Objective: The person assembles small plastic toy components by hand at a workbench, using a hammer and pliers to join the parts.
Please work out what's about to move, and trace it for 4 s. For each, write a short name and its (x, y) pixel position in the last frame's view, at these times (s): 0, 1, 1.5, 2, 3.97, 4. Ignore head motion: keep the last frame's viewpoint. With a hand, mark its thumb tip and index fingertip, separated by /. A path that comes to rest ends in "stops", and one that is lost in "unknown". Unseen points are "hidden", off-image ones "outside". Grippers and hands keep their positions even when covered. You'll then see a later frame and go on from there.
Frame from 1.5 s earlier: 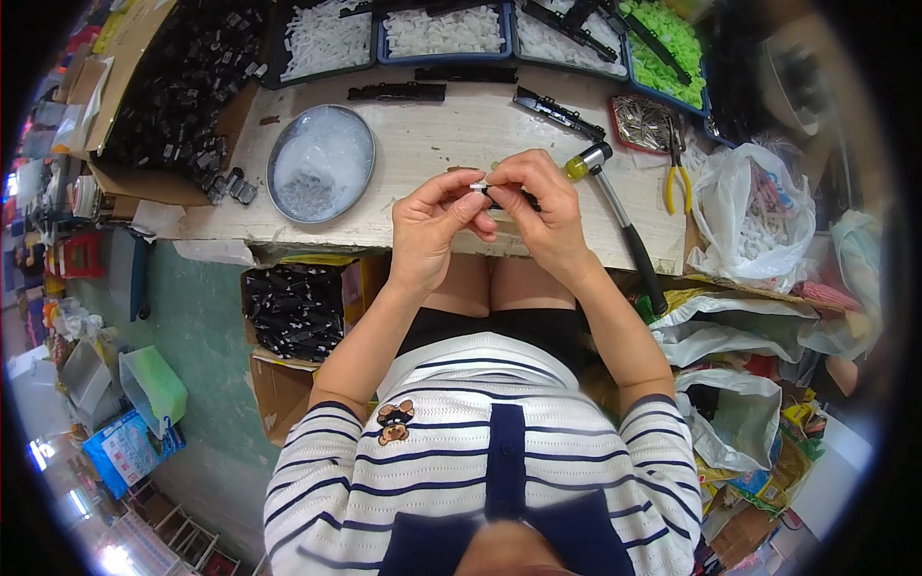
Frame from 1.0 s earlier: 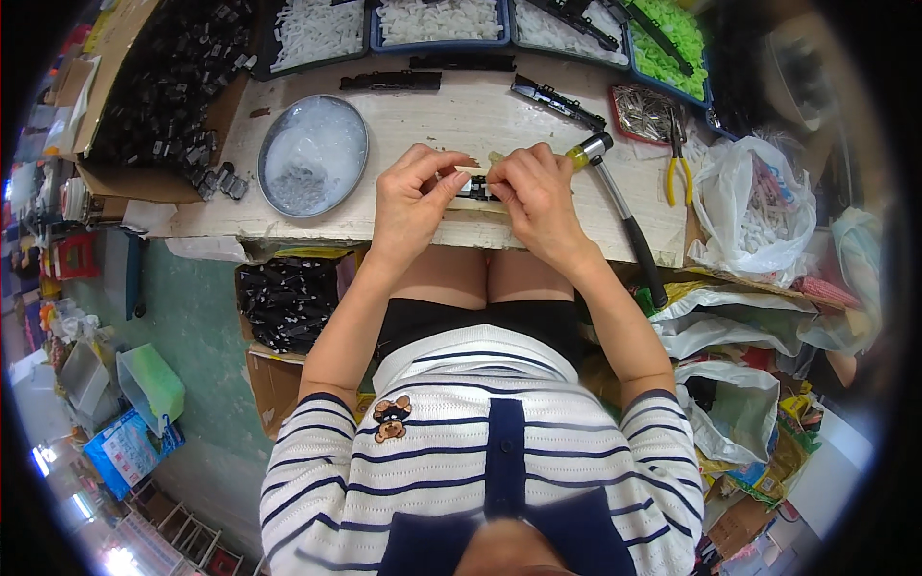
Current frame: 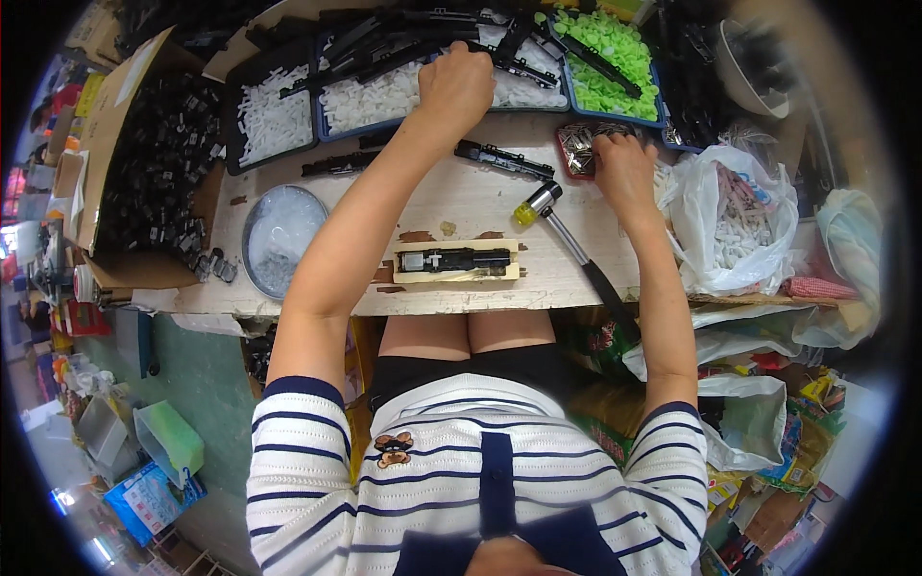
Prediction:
small translucent plastic gear: hidden (472, 242) (455, 270) (447, 266) hidden hidden
left hand: (485, 86)/(476, 77) (466, 248)/(466, 235) (451, 279)/(445, 271) (444, 275)/(443, 269) (581, 95)/(582, 90) (582, 94)/(582, 90)
right hand: (603, 157)/(600, 150) (500, 204)/(493, 196) (449, 243)/(444, 239) (436, 253)/(432, 249) (597, 162)/(594, 150) (596, 162)/(593, 150)

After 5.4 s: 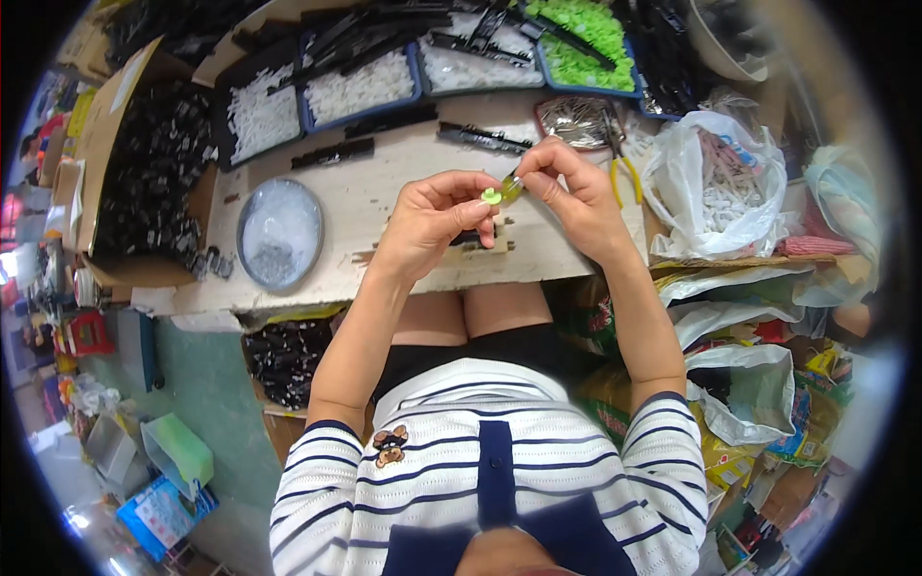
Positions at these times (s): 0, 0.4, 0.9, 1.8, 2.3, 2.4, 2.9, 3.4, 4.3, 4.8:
small green plastic part: (491, 196) (460, 228) (438, 225) (437, 234) stops
thin white plastic rod: hidden hidden hidden hidden hidden hidden hidden hidden (233, 154) (272, 258)
left hand: (484, 205)/(497, 186) (457, 240)/(461, 219) (444, 234)/(442, 221) (435, 247)/(429, 240) (434, 246)/(432, 238) (439, 247)/(435, 238) (448, 249)/(449, 235) (303, 142)/(295, 129) (228, 146)/(226, 141) (275, 263)/(269, 257)
right hand: (525, 180)/(524, 176) (474, 213)/(478, 208) (454, 215)/(443, 210) (458, 245)/(455, 237) (466, 239)/(464, 237) (489, 218)/(484, 211) (732, 201)/(735, 179) (712, 202)/(708, 193) (731, 174)/(726, 172) (700, 160)/(700, 147)

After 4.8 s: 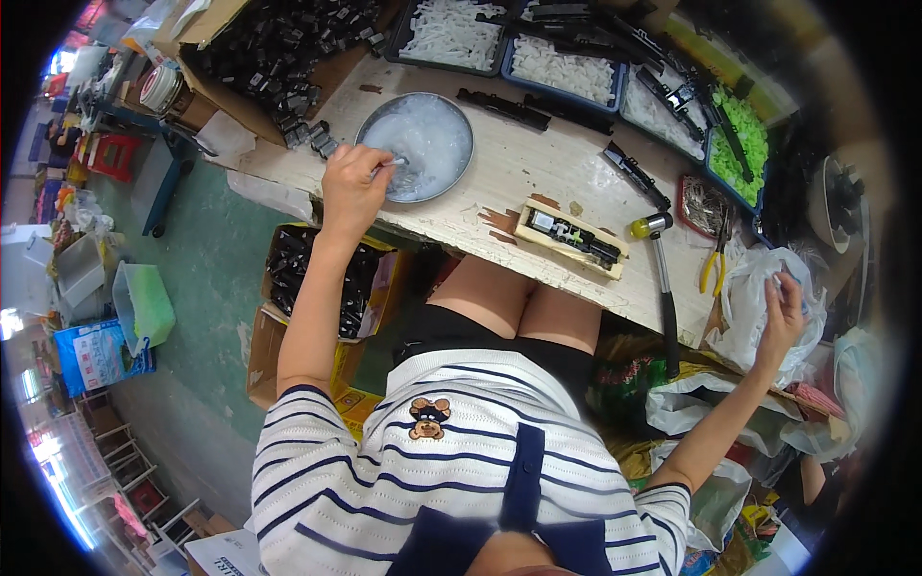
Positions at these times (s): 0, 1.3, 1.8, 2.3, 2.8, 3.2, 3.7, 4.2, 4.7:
thin white plastic rod: (390, 163) (540, 192) (547, 196) (553, 200) (564, 211) (573, 219) hidden hidden hidden
white plastic cylinder: (779, 284) hidden hidden (600, 211) (589, 222) (590, 225) (610, 254) (599, 249) (598, 249)
left hand: (390, 169)/(388, 160) (528, 182)/(533, 176) unknown
right hand: (774, 287)/(778, 277) (611, 238)/(609, 228) (578, 155)/(580, 147) (617, 229)/(618, 217) (609, 242)/(609, 230) (604, 248)/(606, 227) (626, 260)/(625, 258) (614, 253)/(614, 253) (607, 249)/(621, 252)

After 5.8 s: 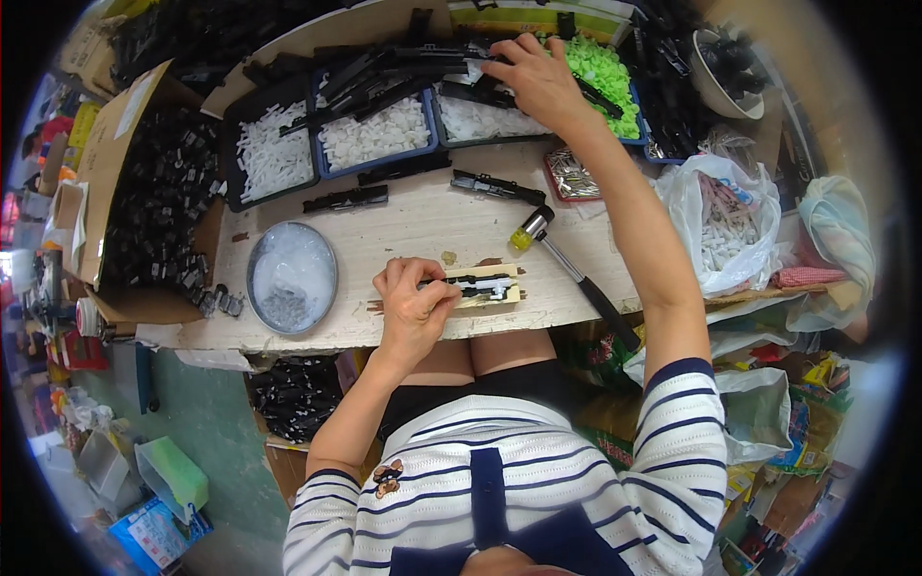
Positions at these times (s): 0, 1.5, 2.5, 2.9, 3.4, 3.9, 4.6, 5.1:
yellow-tipped mallet: (571, 269) (556, 248) (561, 315) (558, 313) (508, 279) (486, 287) (559, 260) (568, 269)
black toy casing half: (468, 287) (468, 287) hidden hidden hidden hidden hidden (424, 306)
black toy casing cover: (507, 75) (459, 274) (462, 265) (462, 265) (462, 265) (462, 265) (468, 270) (429, 293)
left hand: (454, 300)/(455, 293) (419, 300)/(434, 270) (426, 296)/(461, 277) (416, 287)/(451, 263) (422, 291)/(430, 244) (421, 296)/(382, 252) (460, 291)/(472, 251) (426, 269)/(433, 243)
right hand: (520, 79)/(489, 67) (549, 249)/(552, 221) (523, 294)/(527, 279) (517, 292)/(526, 286) (487, 260)/(492, 251) (445, 261)/(451, 257) (558, 245)/(561, 232) (617, 220)/(626, 217)

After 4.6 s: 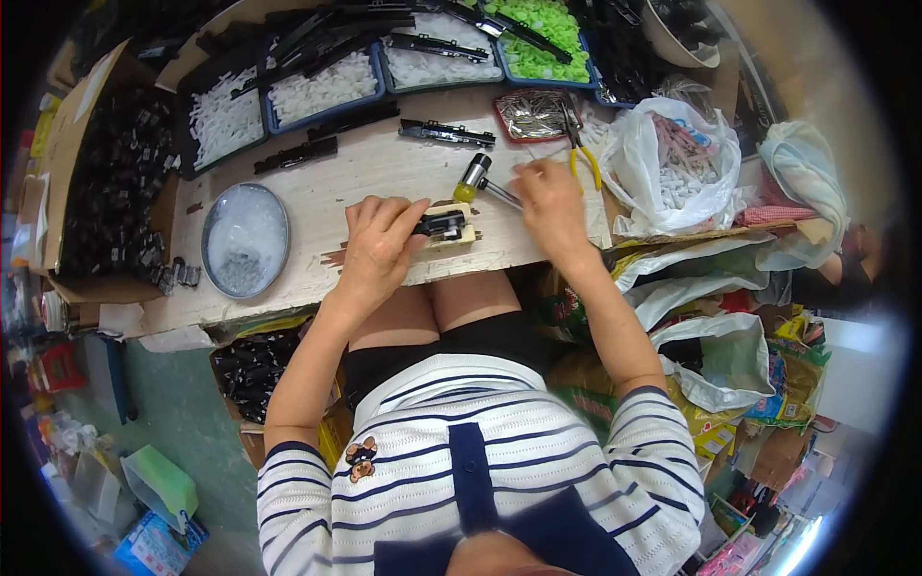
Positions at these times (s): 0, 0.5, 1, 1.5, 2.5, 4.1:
yellow-handled pliers: (578, 147) (582, 153) (454, 255) (461, 281) (597, 160) (577, 160)
black toy casing half: hidden (380, 254) (377, 263) (378, 327) hidden hidden
black toy casing cover: (425, 225) (386, 248) (386, 250) (387, 315) hidden hidden
black toy casing half: (447, 134) (447, 134) (447, 134) (447, 134) (447, 134) (411, 226)
left hand: (417, 240)/(426, 196) (380, 212)/(386, 189) (397, 253)/(393, 231) (377, 287)/(402, 291) (284, 375)/(279, 364) (205, 275)/(194, 263)
right hand: (515, 191)/(517, 179) (574, 166)/(583, 163) (453, 274)/(460, 255) (468, 292)/(473, 277) (592, 172)/(605, 167) (413, 250)/(378, 232)

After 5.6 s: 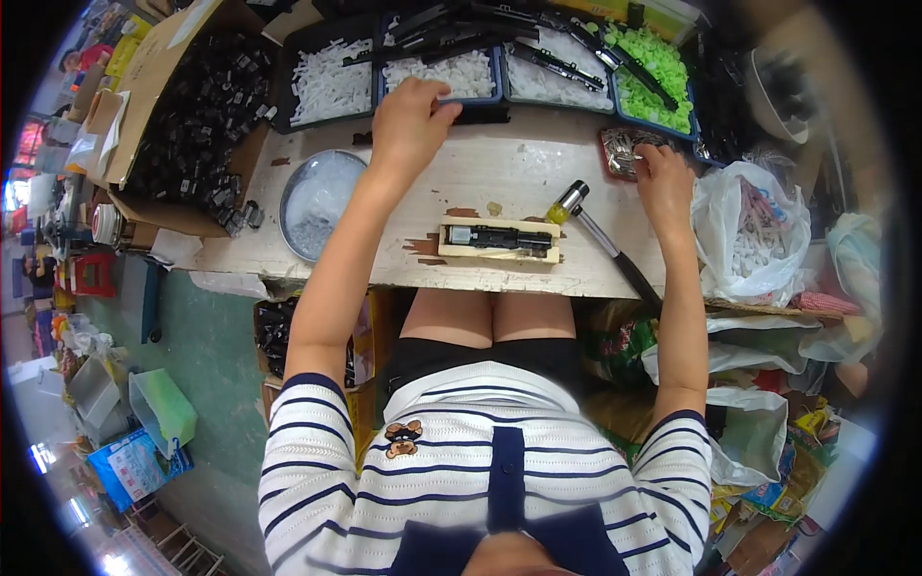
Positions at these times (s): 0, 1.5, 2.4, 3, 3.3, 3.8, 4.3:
small white plastic gear: hidden (489, 192) (472, 212) (477, 233) stops
left hand: (457, 109)/(445, 91) (475, 191)/(487, 181) (470, 223)/(477, 200) (468, 230)/(470, 210) (476, 233)/(476, 213) (526, 92)/(521, 79) (529, 64)/(531, 57)
right hand: (641, 163)/(641, 151) (502, 192)/(504, 189) (484, 214)/(487, 206) (492, 230)/(489, 225) (511, 226)/(497, 217) (636, 165)/(633, 155) (640, 164)/(637, 156)

